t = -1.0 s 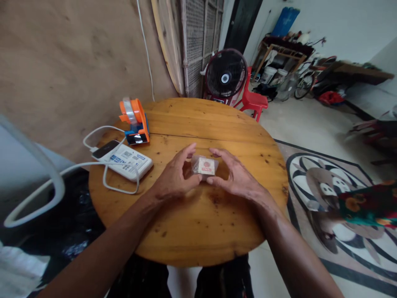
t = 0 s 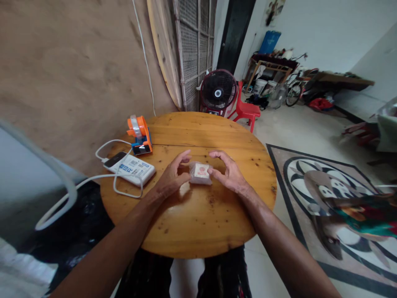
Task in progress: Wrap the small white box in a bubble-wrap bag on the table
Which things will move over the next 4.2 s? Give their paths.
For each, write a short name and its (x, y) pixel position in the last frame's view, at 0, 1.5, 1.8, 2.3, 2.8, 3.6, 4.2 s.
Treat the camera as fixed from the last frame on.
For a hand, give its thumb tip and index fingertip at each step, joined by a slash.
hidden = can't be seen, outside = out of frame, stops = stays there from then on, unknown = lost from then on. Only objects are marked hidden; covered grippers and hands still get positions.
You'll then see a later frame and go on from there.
pink bubble-wrap bag: (201, 174) (201, 172) (202, 170) (204, 166) (205, 164) (205, 164) (208, 170)
left hand: (189, 175)/(190, 151) (196, 180)/(193, 153) (199, 184)/(195, 152) (203, 190)/(202, 163) (200, 187)/(204, 176) (199, 186)/(205, 175) (193, 168)/(193, 174)
right hand: (208, 170)/(209, 157) (205, 156)/(205, 160) (208, 145)/(211, 152) (211, 137)/(211, 140) unknown

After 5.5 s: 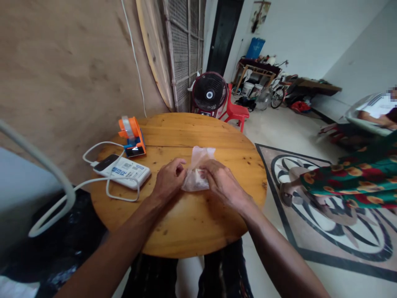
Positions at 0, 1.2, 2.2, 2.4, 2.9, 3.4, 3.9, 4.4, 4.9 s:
small white box with red logo: (200, 177) (200, 177) (200, 177) (200, 177) (200, 177) (202, 177) (232, 168) (241, 161) (241, 161)
pink bubble-wrap bag: (199, 171) (202, 171) (203, 171) (203, 172) (202, 174) (199, 182) (199, 183) (200, 183) (199, 178)
left hand: (186, 170)/(187, 166) (190, 172)/(196, 172) (189, 173)/(191, 164) (187, 172)/(188, 161) (188, 172)/(189, 164) (195, 186)/(198, 159) (199, 194)/(198, 166) (197, 194)/(196, 170) (197, 196)/(193, 160)
right hand: (207, 173)/(197, 172) (211, 176)/(205, 160) (217, 163)/(216, 150) (218, 163)/(217, 150) (216, 169)/(210, 170) (208, 189)/(204, 176) (232, 179)/(232, 164) (243, 169)/(246, 157) (215, 148)/(215, 156)

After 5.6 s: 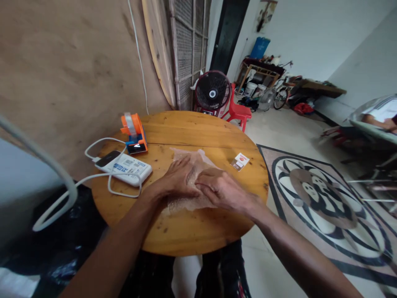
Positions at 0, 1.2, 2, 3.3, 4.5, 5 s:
right hand: (205, 183)/(201, 188) (208, 161)/(210, 157) (208, 160)/(211, 154) (210, 159)/(212, 152) (204, 172)/(208, 155) (213, 171)/(211, 154)

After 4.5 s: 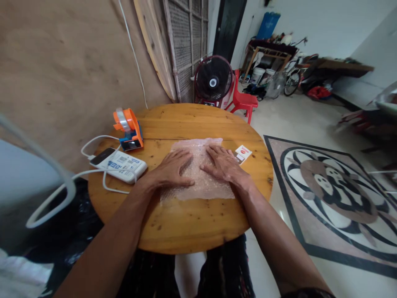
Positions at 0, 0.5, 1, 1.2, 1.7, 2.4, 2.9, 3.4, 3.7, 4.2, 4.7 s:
small white box with red logo: (242, 154) (242, 154) (242, 154) (243, 154) (244, 153) (194, 164) stops
right hand: (200, 166)/(205, 148) (211, 165)/(208, 147) (215, 159)/(211, 145) (224, 154)/(221, 141) (237, 155)/(243, 142) (195, 172)/(186, 153) (196, 176)/(192, 157) (197, 175)/(194, 157) (197, 172)/(200, 144) (205, 155)/(205, 140) (205, 153)/(206, 139)

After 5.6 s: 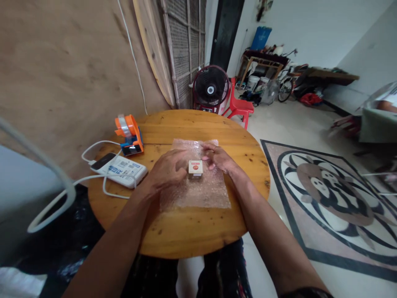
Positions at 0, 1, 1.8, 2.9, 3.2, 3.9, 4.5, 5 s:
pink bubble-wrap bag: (195, 176) (197, 163) (201, 163) (199, 163) (200, 163) (196, 164) (194, 162) (193, 163)
left hand: (183, 169)/(194, 153) (188, 172)/(190, 173) (192, 164)/(189, 167) (192, 163)/(190, 164) (193, 163)/(190, 164) (186, 171)/(181, 172) (190, 169)/(179, 169) (188, 164)/(180, 165)
right hand: (207, 154)/(201, 145) (205, 148)/(203, 148) (209, 140)/(202, 148) (201, 160)/(202, 160) (200, 160)/(197, 158) (201, 160)/(194, 153) stops

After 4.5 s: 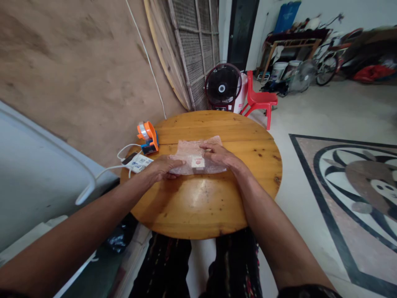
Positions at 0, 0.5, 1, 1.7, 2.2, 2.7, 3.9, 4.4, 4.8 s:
pink bubble-wrap bag: (198, 158) (199, 159) (199, 159) (204, 158) (204, 157) (206, 157) (207, 158) stops
right hand: (204, 155)/(198, 147) (204, 155)/(198, 148) (203, 156)/(198, 149) (204, 156)/(195, 147) (203, 156)/(197, 148) (202, 156)/(199, 146) (204, 150)/(202, 139) (205, 139)/(203, 141) (205, 140)/(204, 141)

